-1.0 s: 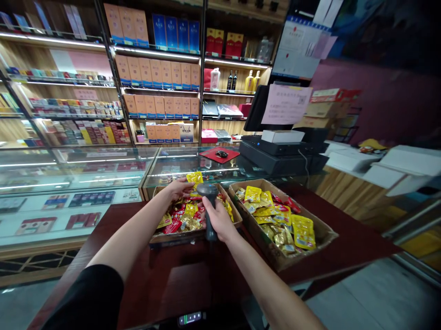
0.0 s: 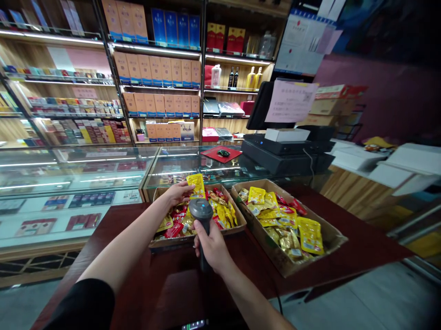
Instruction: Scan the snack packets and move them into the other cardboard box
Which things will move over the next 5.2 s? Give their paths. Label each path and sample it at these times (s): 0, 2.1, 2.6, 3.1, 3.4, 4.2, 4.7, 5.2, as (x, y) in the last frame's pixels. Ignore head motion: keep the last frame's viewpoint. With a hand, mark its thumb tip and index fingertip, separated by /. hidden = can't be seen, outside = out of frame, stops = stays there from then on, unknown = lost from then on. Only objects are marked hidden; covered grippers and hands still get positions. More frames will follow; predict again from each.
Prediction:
handheld barcode scanner: (202, 226) (257, 183) (206, 200) (205, 202) (204, 202) (213, 212) (206, 246) (204, 255)
yellow snack packet: (196, 186) hidden (278, 196) stops
left hand: (196, 187)/(194, 184) (217, 177)/(217, 176) (187, 197)/(188, 196) (197, 198)/(199, 197) (194, 201)/(196, 200) (194, 208)/(191, 204) (201, 204)/(196, 202) (202, 206)/(199, 202)
right hand: (196, 222)/(196, 222) (255, 170)/(251, 176) (203, 188)/(202, 195) (202, 188)/(200, 195) (203, 189)/(202, 196) (208, 206)/(207, 206) (198, 237)/(200, 237) (196, 248)/(196, 245)

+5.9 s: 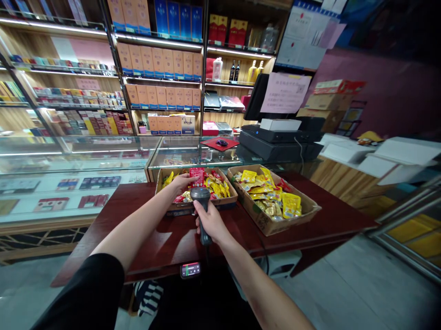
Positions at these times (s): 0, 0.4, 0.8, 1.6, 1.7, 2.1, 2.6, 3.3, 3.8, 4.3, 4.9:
handheld barcode scanner: (203, 210) (203, 207) (216, 182) (277, 163) (271, 162) (222, 169) (201, 183) (202, 186) (211, 165) (210, 183) (206, 187)
red snack packet: (197, 177) (196, 176) (199, 178) hidden hidden hidden hidden (250, 175) stops
gold snack packet: hidden hidden hidden hidden hidden hidden hidden (192, 193) (195, 170) (198, 167) (197, 172)
left hand: (201, 178)/(198, 177) (199, 177)/(195, 177) (201, 174)/(198, 174) (251, 159)/(252, 161) (244, 159)/(245, 161) (199, 164)/(200, 164) (190, 189)/(192, 186) (194, 204)/(193, 200) (195, 171)/(193, 171) (201, 170)/(198, 169) (199, 173)/(196, 174)
right hand: (195, 201)/(196, 204) (196, 198)/(197, 202) (214, 170)/(212, 175) (279, 152)/(274, 158) (273, 151)/(267, 157) (221, 157)/(218, 163) (197, 176)/(197, 181) (198, 179)/(198, 184) (207, 154)/(206, 158) (204, 174)/(205, 180) (200, 178)/(202, 186)

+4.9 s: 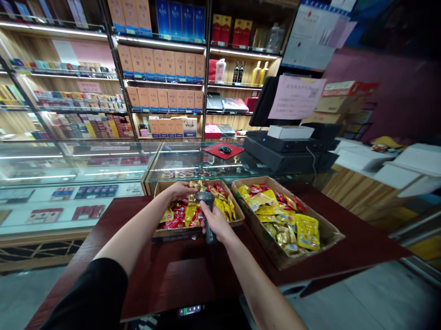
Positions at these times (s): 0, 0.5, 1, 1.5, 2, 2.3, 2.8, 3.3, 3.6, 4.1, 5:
handheld barcode scanner: (207, 212) (214, 203) (215, 194) (249, 191) (284, 188) (236, 188) (206, 200) (208, 201) (209, 199) (205, 202) (209, 197)
gold snack packet: (197, 189) (196, 191) (197, 192) (259, 187) (266, 191) (270, 194) (277, 199) stops
yellow snack packet: hidden hidden hidden hidden hidden hidden (191, 208) (191, 205) (191, 196) (190, 201) (189, 187)
left hand: (200, 191)/(196, 190) (200, 189)/(195, 190) (200, 194)/(196, 192) (268, 189)/(263, 187) (253, 187)/(248, 184) (212, 185)/(209, 182) (189, 206)/(191, 203) (190, 200)/(188, 193) (190, 191)/(186, 187) (189, 190)/(185, 183) (187, 185)/(188, 185)
right hand: (201, 201)/(202, 209) (204, 195)/(207, 199) (209, 185)/(210, 186) unknown

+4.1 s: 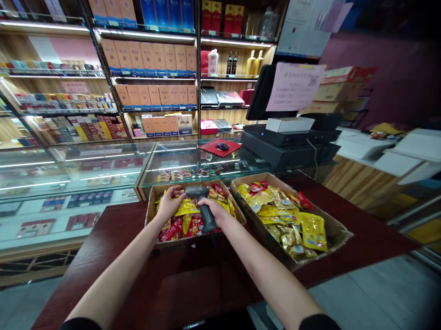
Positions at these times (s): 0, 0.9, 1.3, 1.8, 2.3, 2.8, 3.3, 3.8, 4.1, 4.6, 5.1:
handheld barcode scanner: (203, 206) (206, 202) (210, 202) (210, 219) (207, 224) (206, 221) (228, 197) (295, 183) (291, 185) (219, 196) (207, 205)
yellow snack packet: (187, 206) (185, 191) (188, 193) (198, 191) (197, 193) (195, 194) (208, 192) (273, 179) hidden hidden hidden
left hand: (186, 194)/(181, 187) (182, 190)/(184, 188) (189, 192)/(189, 191) (199, 192)/(196, 191) (199, 195)/(195, 195) (197, 195)/(195, 195) (206, 193)/(207, 190) (261, 173)/(263, 174) (250, 175)/(251, 175) (189, 190)/(191, 189) (197, 223)/(197, 213)
right hand: (199, 203)/(195, 199) (203, 199)/(197, 194) (202, 197)/(202, 195) (197, 213)/(201, 211) (195, 216)/(199, 218) (195, 213)/(198, 212) (222, 188)/(221, 188) (289, 176)/(290, 176) (285, 177)/(285, 177) (213, 188)/(211, 188) (199, 198)/(198, 200)

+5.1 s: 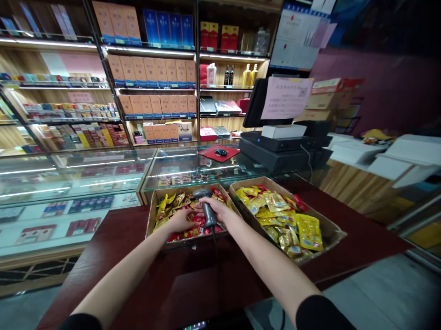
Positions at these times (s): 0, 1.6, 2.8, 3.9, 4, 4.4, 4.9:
handheld barcode scanner: (207, 208) (207, 208) (209, 216) (207, 216) (206, 217) (214, 202) (269, 190)
red snack packet: (196, 220) (180, 192) (197, 191) (194, 191) (193, 191) (195, 196) (253, 187)
left hand: (198, 225)/(197, 216) (181, 193)/(181, 194) (199, 192)/(197, 191) (196, 192)/(195, 191) (196, 192)/(195, 191) (196, 196)/(195, 194) (250, 187)/(251, 183)
right hand: (199, 201)/(198, 203) (203, 204)/(198, 201) (198, 206)/(201, 213) (196, 207)/(199, 217) (196, 207)/(199, 216) (210, 191)/(207, 192) (266, 178)/(266, 180)

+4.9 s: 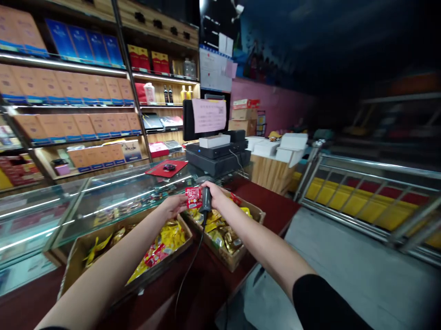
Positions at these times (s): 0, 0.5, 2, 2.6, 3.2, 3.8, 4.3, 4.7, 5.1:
handheld barcode scanner: (206, 196) (226, 185) (149, 237) (152, 227) (153, 227) (141, 239) (140, 241) (144, 268) (136, 272)
yellow snack packet: hidden hidden (135, 262) (115, 238) (125, 229) (124, 220) (127, 218) stops
left hand: (191, 198)/(191, 194) (193, 194)/(194, 193) (135, 268)/(138, 246) (119, 242)/(109, 241) (133, 233)/(128, 231) (130, 223)/(129, 224) (133, 221)/(130, 222) (137, 227)/(133, 227) (134, 225)/(132, 223)
right hand: (202, 186)/(202, 188) (222, 177)/(221, 178) (143, 229)/(142, 231) (148, 217)/(145, 217) (145, 218)/(143, 220) (128, 239)/(130, 239) (126, 233)/(128, 238) (128, 269)/(138, 264) (119, 275)/(127, 274)

